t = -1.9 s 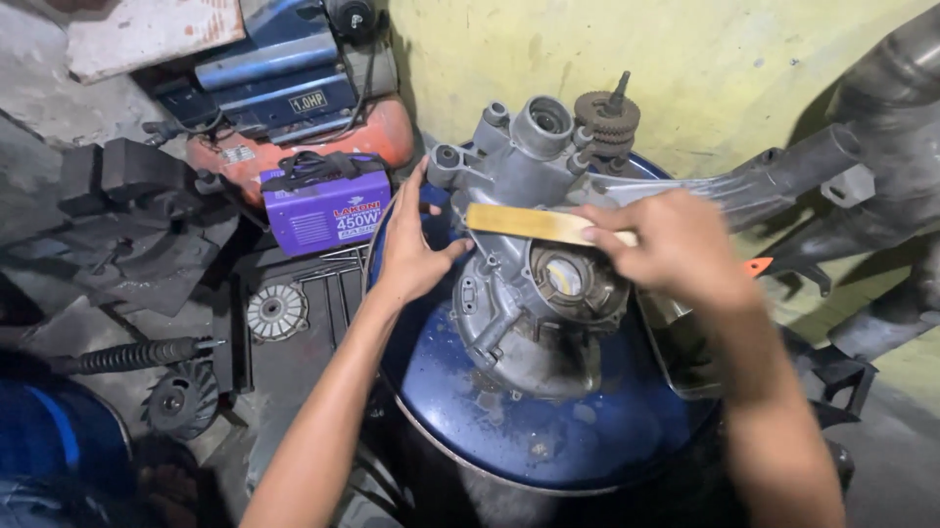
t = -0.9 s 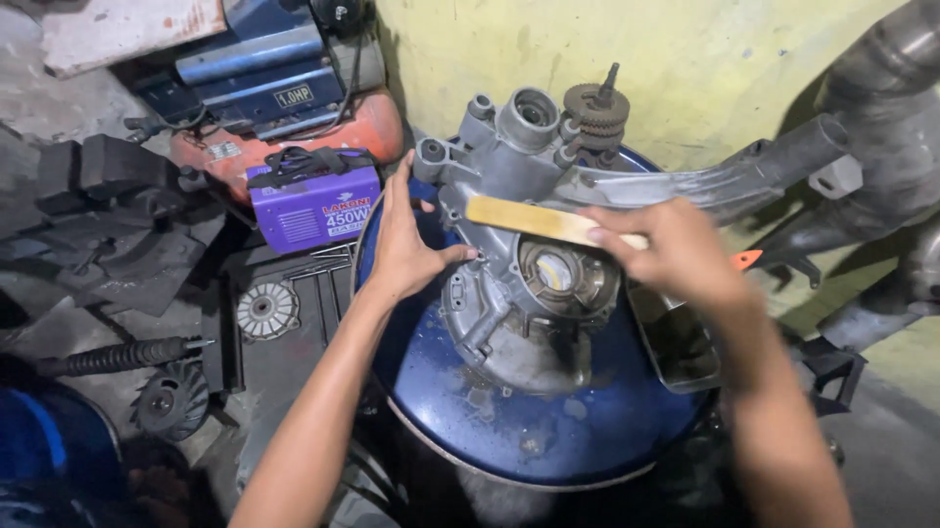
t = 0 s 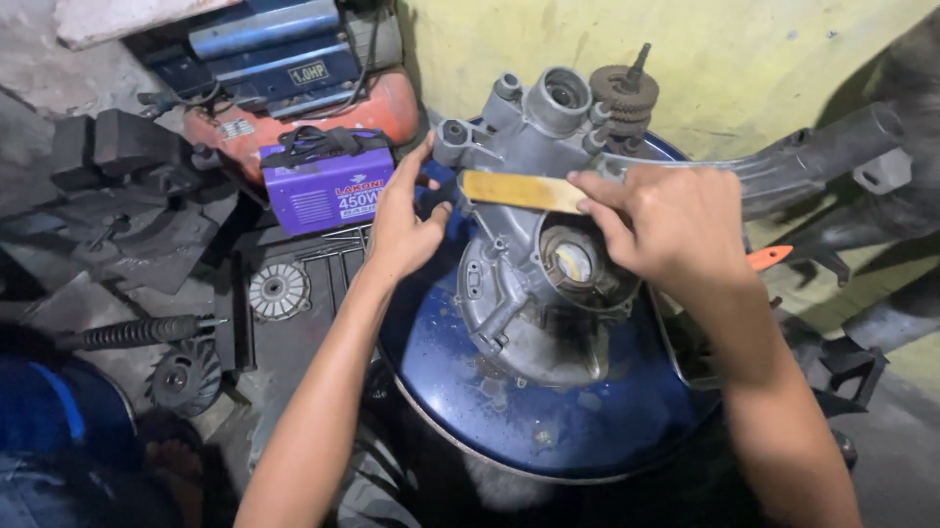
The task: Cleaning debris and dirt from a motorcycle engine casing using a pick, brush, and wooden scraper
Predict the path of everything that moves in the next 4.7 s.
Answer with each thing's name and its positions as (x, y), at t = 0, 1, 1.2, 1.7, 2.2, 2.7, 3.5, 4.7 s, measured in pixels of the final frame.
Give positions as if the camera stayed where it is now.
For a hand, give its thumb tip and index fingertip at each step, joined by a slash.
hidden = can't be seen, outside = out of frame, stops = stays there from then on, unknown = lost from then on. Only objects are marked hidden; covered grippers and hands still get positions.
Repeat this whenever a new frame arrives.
wooden-handled wire brush: (558, 194) (671, 180) (671, 168) (651, 184) (589, 203) (521, 196) (839, 319) (798, 335)
left hand: (444, 207)/(434, 136) (486, 191)/(437, 135) (516, 223)/(430, 134) (495, 190)/(437, 135) (466, 169)/(437, 142) (423, 154)/(440, 138) (444, 162)/(444, 140) (462, 192)/(442, 140)
right hand: (587, 208)/(574, 181) (709, 204)/(707, 163) (718, 191)/(715, 149) (696, 205)/(680, 165) (632, 213)/(591, 186) (568, 222)/(530, 197) (892, 332)/(892, 309) (842, 346)/(842, 329)

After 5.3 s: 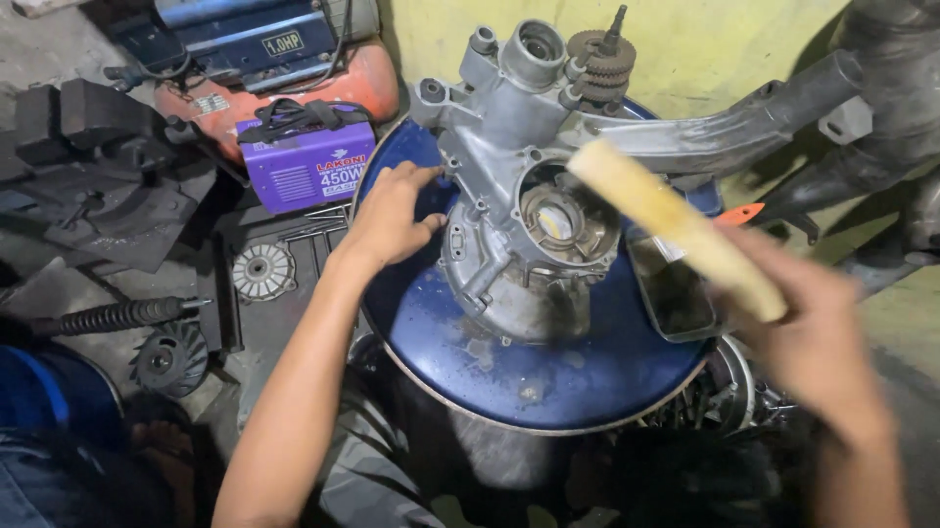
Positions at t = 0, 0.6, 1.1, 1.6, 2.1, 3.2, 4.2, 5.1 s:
wooden-handled wire brush: (679, 229) (512, 273) (533, 295) (516, 282) (517, 263) (556, 190) (486, 197) (448, 153)
left hand: (443, 220)/(440, 167) (423, 217)/(442, 171) (430, 205)/(447, 171) (436, 194)/(447, 167) (458, 190)/(446, 172) (410, 133)/(443, 175) (385, 135)/(430, 161) (433, 188)/(449, 169)
right hand: (716, 297)/(718, 230) (532, 320)/(507, 282) (569, 339)/(540, 318) (537, 343)/(520, 290) (550, 340)/(522, 278) (592, 205)/(580, 170) (504, 232)/(489, 195) (476, 173)/(472, 161)

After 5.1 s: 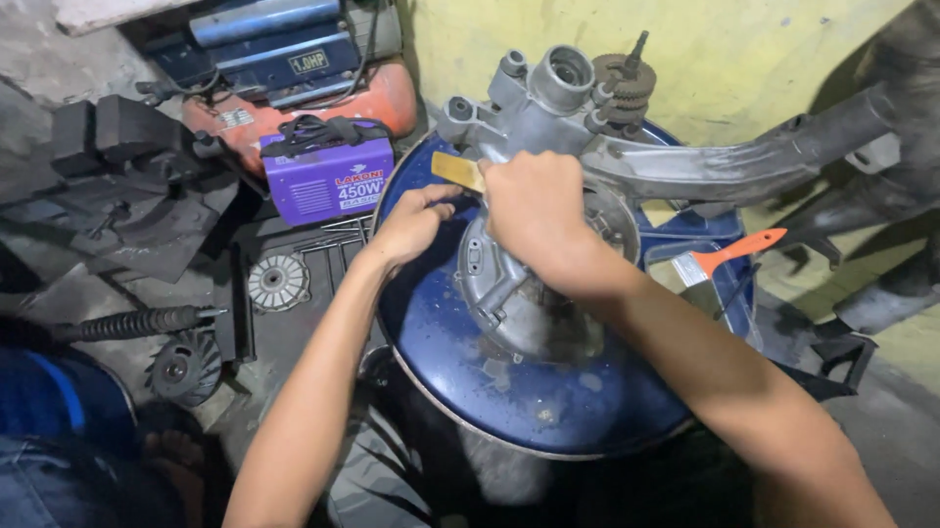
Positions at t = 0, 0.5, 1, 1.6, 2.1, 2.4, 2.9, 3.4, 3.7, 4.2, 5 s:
wooden-handled wire brush: (473, 176) (515, 204) (495, 215) (494, 218) (492, 245) (496, 252) (506, 272) (523, 297) (501, 258) (503, 271) (503, 276)
left hand: (454, 207)/(469, 188) (467, 256)/(476, 237) (460, 269)/(468, 244) (459, 270)/(464, 249) (456, 268)/(464, 250) (457, 270)/(464, 245) (464, 275)/(464, 250) (471, 274)/(469, 247) (457, 275)/(465, 260) (459, 285)/(466, 260) (464, 262)/(466, 264)
right hand: (500, 196)/(496, 184) (541, 222)/(539, 214) (526, 224)/(522, 217) (527, 229)/(528, 227) (509, 275)/(495, 242) (514, 285)/(495, 239) (542, 335)/(514, 265) (565, 375)/(521, 308) (512, 311)/(496, 266) (517, 330)/(500, 286) (512, 332)/(505, 285)

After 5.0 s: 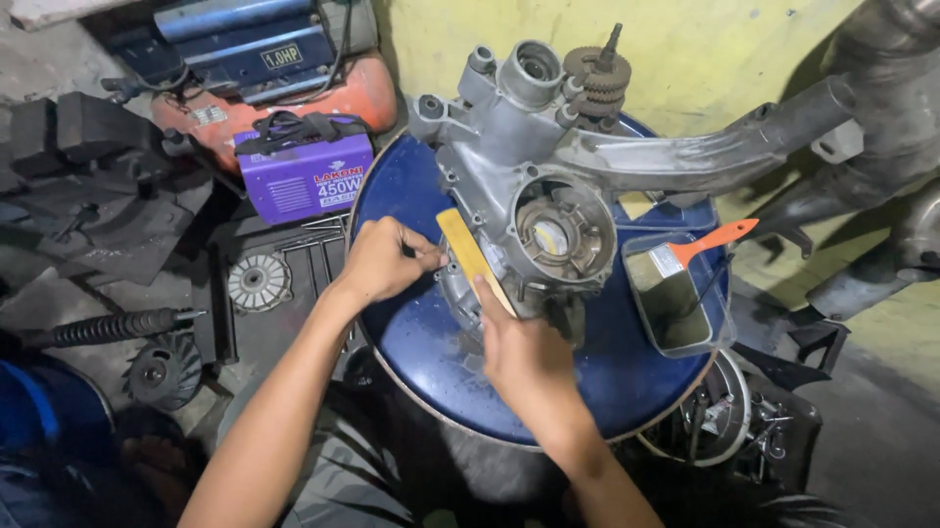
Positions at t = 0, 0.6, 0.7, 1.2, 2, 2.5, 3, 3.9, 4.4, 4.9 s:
wooden-handled wire brush: (479, 270) (498, 306) (506, 337) (504, 338) (509, 306) (507, 298) (499, 292) (513, 320) (516, 319) (603, 378)
left hand: (440, 256)/(443, 259) (435, 255)/(443, 257) (440, 256)/(443, 257) (447, 280)/(439, 252) (472, 300)/(437, 252) (471, 301)/(436, 253) (473, 301)/(437, 255) (473, 303)/(438, 254) (473, 303)/(438, 251) (476, 296)/(436, 257)
right hand: (488, 325)/(481, 279) (515, 359)/(504, 315) (536, 397)/(516, 340) (526, 391)/(515, 345) (524, 362)/(513, 323) (537, 376)/(521, 312) (513, 342)/(510, 292) (524, 370)/(525, 318) (528, 365)/(530, 316) (636, 435)/(621, 371)

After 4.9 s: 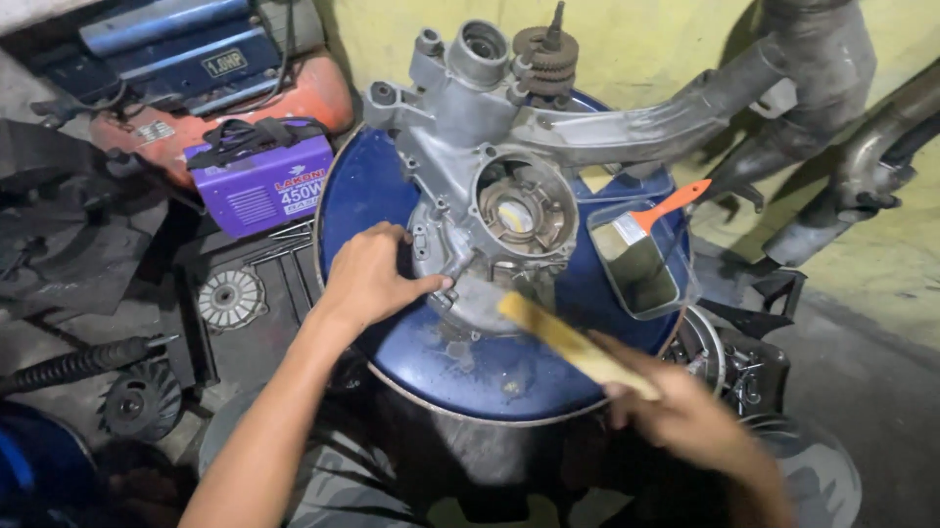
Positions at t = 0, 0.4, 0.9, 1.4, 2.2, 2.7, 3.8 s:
wooden-handled wire brush: (577, 348) (707, 260) (663, 231) (668, 223) stops
small black brush: (668, 252) hidden hidden hidden hidden hidden (684, 226)
right hand: (613, 397)/(594, 338) (794, 257)/(738, 252) (693, 223)/(731, 220) (676, 231)/(671, 209) (668, 247)/(660, 199) (689, 241)/(717, 188) (677, 234)/(678, 211)

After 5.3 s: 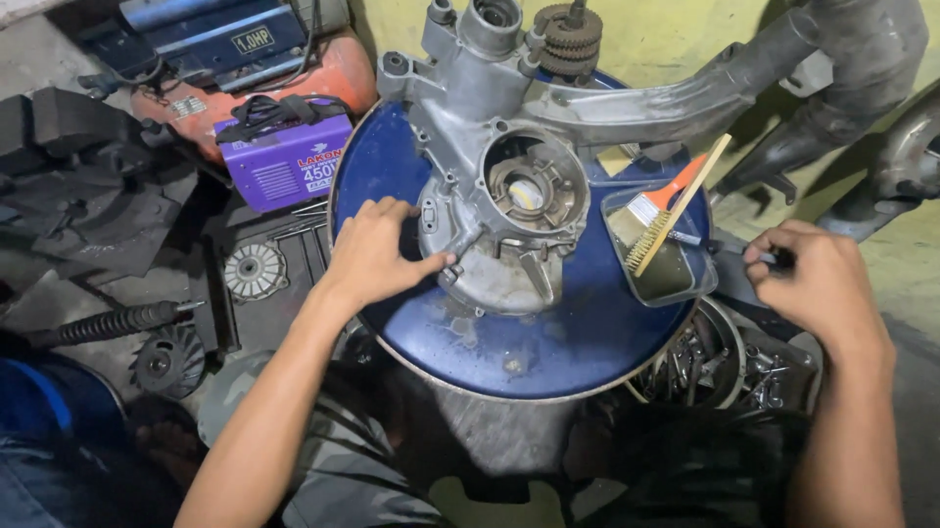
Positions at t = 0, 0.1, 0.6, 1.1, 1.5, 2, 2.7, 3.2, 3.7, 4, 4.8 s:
small black brush: (712, 245) (716, 263) (715, 261) (721, 248) (526, 285) (507, 286) (508, 288) (508, 301) (502, 300) (503, 288) (495, 308)
left hand: (452, 258)/(413, 215) (459, 245)/(411, 211) (481, 230)/(430, 176) (465, 266)/(418, 188) (451, 292)/(433, 189) (439, 288)/(435, 190) (443, 297)/(437, 203) (457, 291)/(435, 207) (442, 294)/(437, 203) (443, 290)/(438, 208) (449, 284)/(439, 210)
right hand: (767, 273)/(749, 268) (762, 288)/(750, 282) (765, 284)/(752, 282) (766, 266)/(753, 261) (543, 302)/(524, 279) (527, 299)/(510, 295) (519, 302)/(519, 310) (514, 306)/(509, 313) (513, 309)/(508, 311) (521, 303)/(514, 310) (514, 323)/(495, 317)

